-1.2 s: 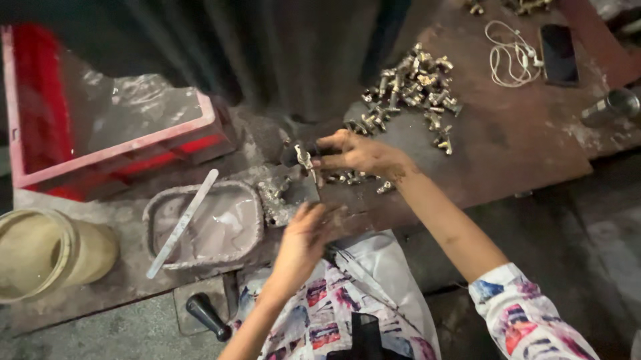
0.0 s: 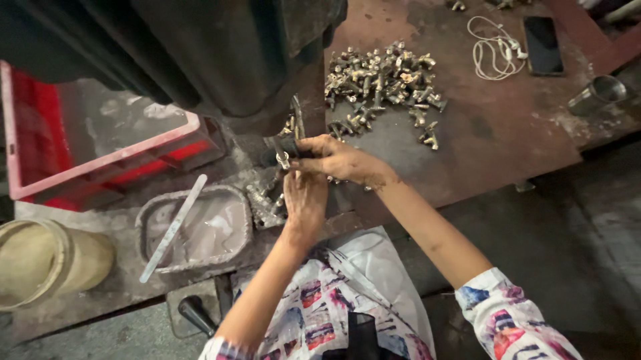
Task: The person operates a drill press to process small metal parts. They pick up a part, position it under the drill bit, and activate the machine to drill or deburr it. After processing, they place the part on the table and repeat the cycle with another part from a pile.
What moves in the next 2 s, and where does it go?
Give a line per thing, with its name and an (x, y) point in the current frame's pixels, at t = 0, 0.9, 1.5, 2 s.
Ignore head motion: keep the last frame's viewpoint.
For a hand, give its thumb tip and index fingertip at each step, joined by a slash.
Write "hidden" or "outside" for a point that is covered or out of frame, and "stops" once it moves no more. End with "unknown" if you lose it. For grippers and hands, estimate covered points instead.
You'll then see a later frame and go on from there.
thin paste applicator stick: hidden hidden (215, 236) (264, 211)
left hand: (316, 180)/(315, 173) (217, 244)/(221, 231) (216, 238)/(222, 231) (267, 232)/(261, 222)

